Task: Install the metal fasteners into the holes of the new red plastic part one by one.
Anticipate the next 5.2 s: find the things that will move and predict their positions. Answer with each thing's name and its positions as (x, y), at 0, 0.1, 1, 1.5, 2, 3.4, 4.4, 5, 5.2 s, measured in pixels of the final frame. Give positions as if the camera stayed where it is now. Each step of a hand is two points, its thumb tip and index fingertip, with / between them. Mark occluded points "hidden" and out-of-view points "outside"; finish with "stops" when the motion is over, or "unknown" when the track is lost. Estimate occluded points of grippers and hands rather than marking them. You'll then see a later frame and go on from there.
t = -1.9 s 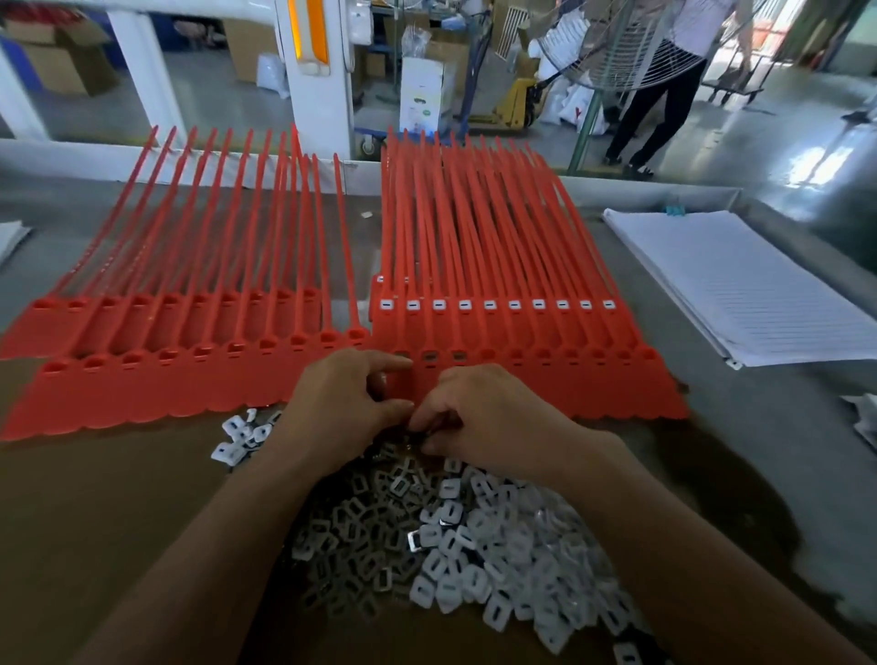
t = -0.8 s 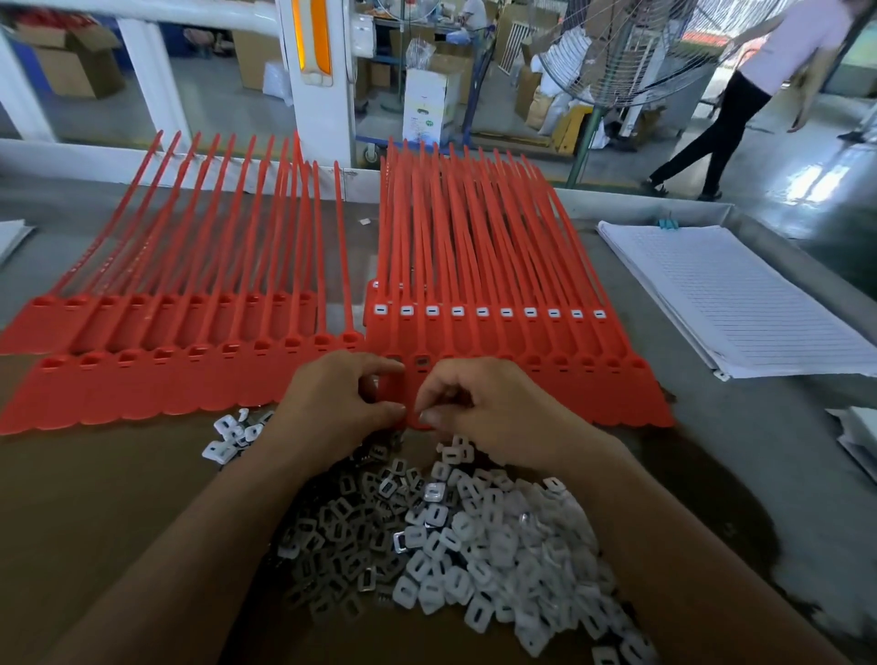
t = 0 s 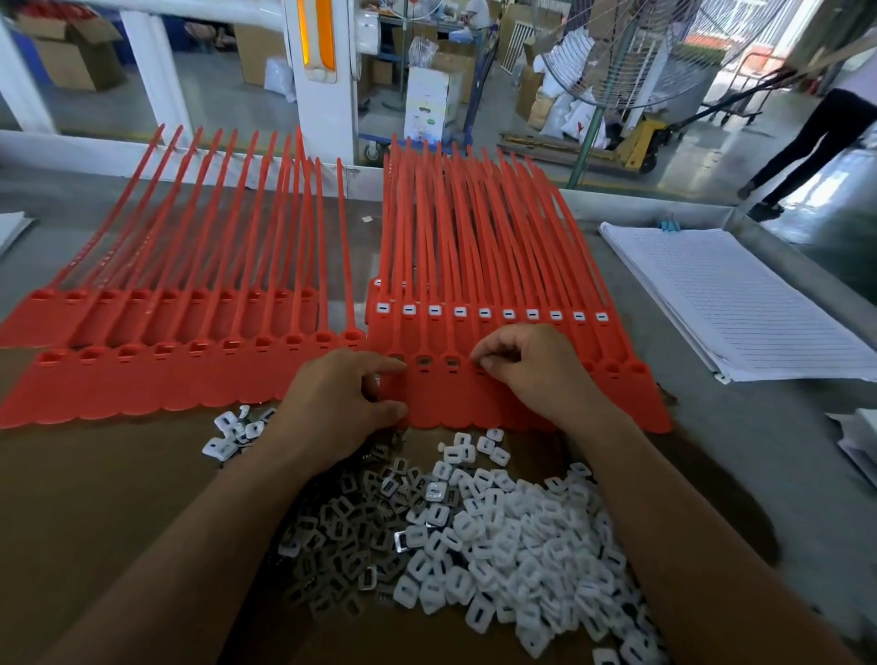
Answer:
small metal fastener: hidden hidden hidden (394, 460) (407, 436) (501, 364) stops
small metal fastener: hidden hidden hidden hidden hidden hidden (388, 481) (403, 443) (471, 367)
right hand: (477, 356)/(463, 354) (477, 358)/(465, 352) (444, 381)/(435, 381) (393, 455)/(373, 444) (411, 436)/(398, 430) (501, 352)/(494, 350) (393, 479)/(373, 462) (404, 440)/(396, 440) (471, 366)/(460, 370)

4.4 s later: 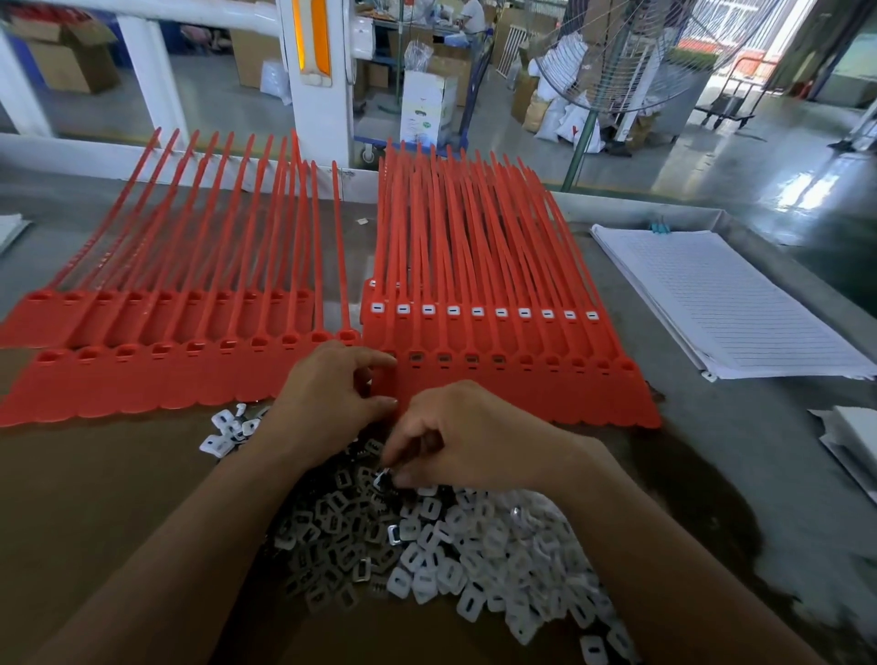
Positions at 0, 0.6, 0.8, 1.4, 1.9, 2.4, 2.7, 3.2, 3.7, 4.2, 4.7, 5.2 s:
small metal fastener: (382, 476) (397, 439) (465, 364) (524, 361) stops
small metal fastener: hidden hidden hidden hidden hidden hidden (380, 462) (393, 434) (550, 350) (548, 363) stops
right hand: (387, 475)/(368, 458) (399, 436)/(391, 436) (465, 363)/(454, 367) (525, 353)/(518, 363) (519, 358)/(514, 354) (404, 441)/(387, 438) (376, 462)/(362, 444) (398, 425)/(381, 423) (547, 342)/(543, 344) (545, 361)/(541, 364) (553, 349)/(536, 348) (399, 427)/(380, 422)

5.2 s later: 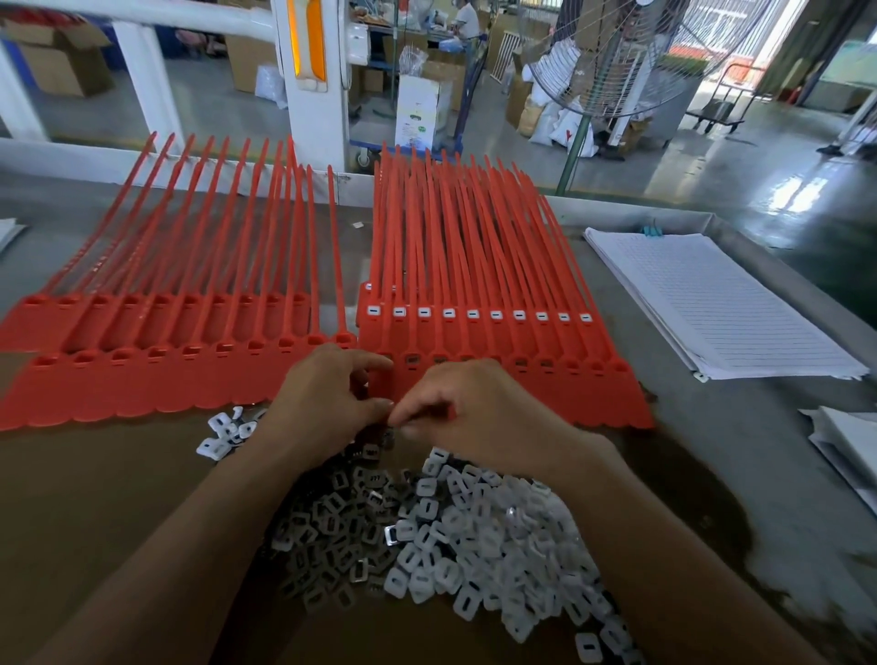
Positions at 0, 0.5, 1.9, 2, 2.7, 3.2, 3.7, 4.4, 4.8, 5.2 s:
small metal fastener: hidden (370, 455) (573, 361) stops
small metal fastener: hidden hidden hidden hidden hidden hidden hidden (374, 448) (380, 452) (387, 430)
right hand: (398, 423)/(379, 419) (368, 448)/(352, 433) (571, 355)/(570, 355) (576, 351)/(571, 353) (571, 365)/(555, 357) (566, 331)/(553, 320) (381, 457)/(368, 447) (379, 445)/(363, 438) (385, 451)/(370, 441) (386, 421)/(377, 422)

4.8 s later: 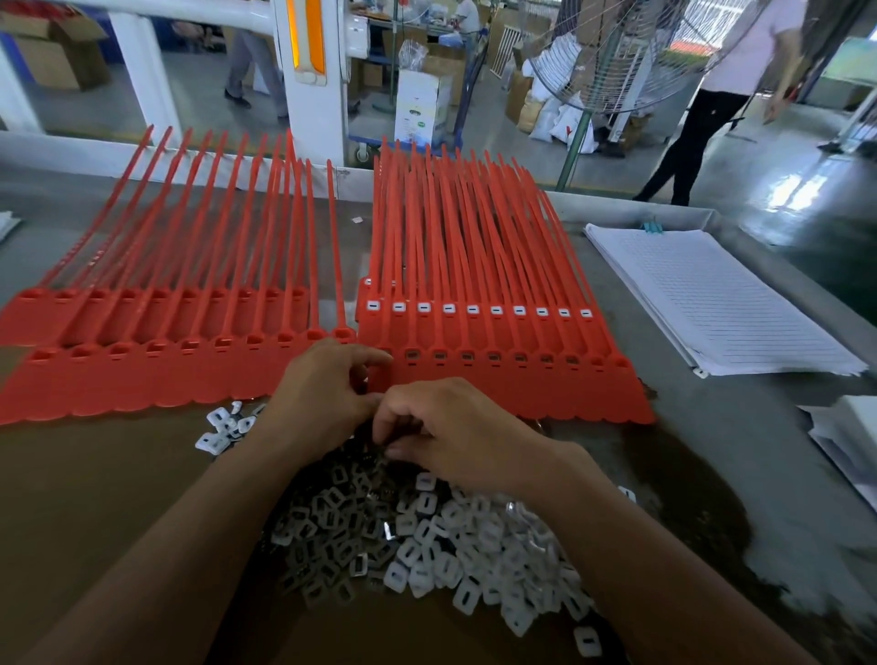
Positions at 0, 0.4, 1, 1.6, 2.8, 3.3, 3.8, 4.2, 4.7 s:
small metal fastener: (380, 448) (386, 426) (589, 316) (598, 359) stops
small metal fastener: hidden hidden hidden hidden hidden hidden hidden (389, 464) (411, 419)
right hand: (385, 447)/(369, 437) (385, 417)/(376, 418) (582, 325)/(589, 316) (601, 360)/(592, 361) (586, 363)/(586, 351) (579, 343)/(575, 329) (391, 445)/(377, 441) (381, 463)/(371, 452) (410, 417)/(416, 413)

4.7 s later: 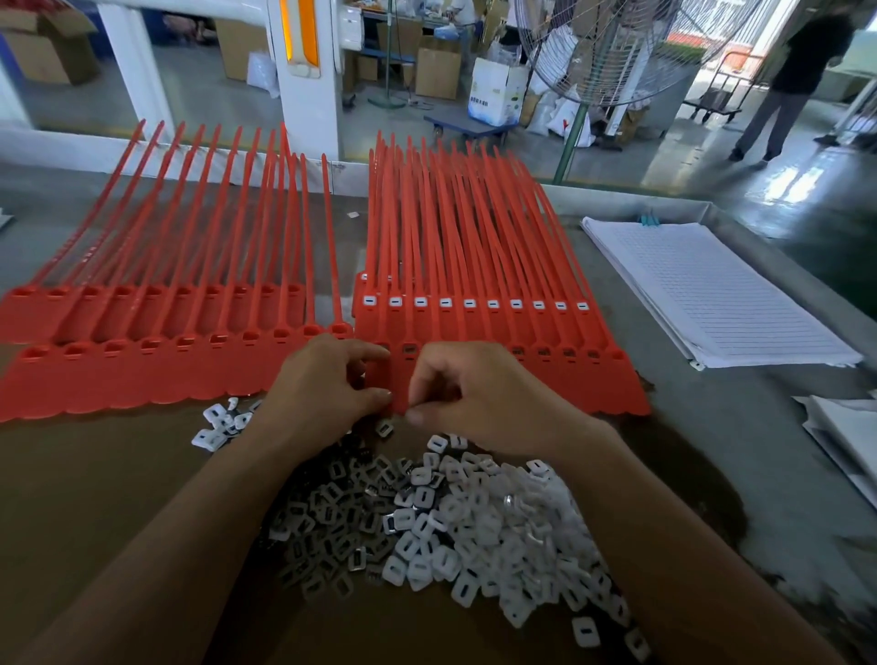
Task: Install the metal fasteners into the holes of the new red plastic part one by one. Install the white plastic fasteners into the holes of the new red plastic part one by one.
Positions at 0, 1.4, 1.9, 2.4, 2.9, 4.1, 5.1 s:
small metal fastener: (407, 415) (618, 352) stops
white plastic fastener: hidden hidden hidden hidden hidden (431, 412) (385, 348)
left hand: (394, 387)/(395, 338) (393, 385)/(393, 336) (393, 385)/(393, 335) (393, 384)/(394, 334) (394, 385)/(395, 335) (392, 390)/(366, 375) (396, 393)/(365, 394)
right hand: (406, 413)/(412, 409) (617, 357)/(611, 352) (609, 360)/(615, 346) (621, 363)/(609, 344) (604, 329)/(601, 315) (417, 402)/(432, 410) (383, 336)/(383, 347)

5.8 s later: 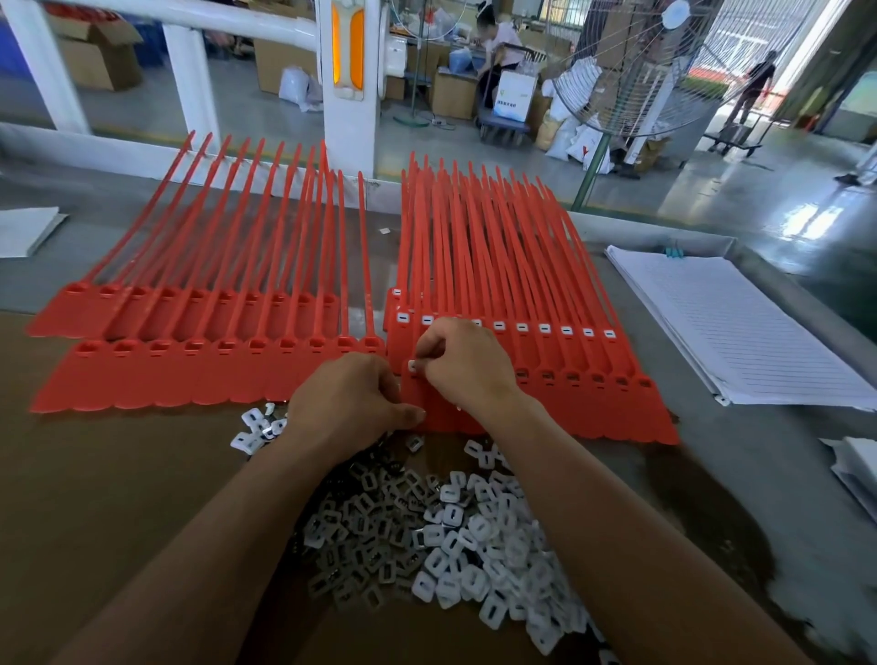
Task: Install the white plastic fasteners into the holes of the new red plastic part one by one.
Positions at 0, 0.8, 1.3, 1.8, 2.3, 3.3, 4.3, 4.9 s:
white plastic fastener: (473, 448) (473, 448) (473, 448) (470, 449) (471, 426) (471, 382) (440, 370) (439, 369)
right hand: (409, 358)/(407, 352) (409, 356)/(408, 346) (426, 371)/(423, 371) (459, 447)/(461, 443) (461, 417)/(467, 418) (463, 382)/(459, 378) (432, 364)/(437, 344) (427, 369)/(440, 348)

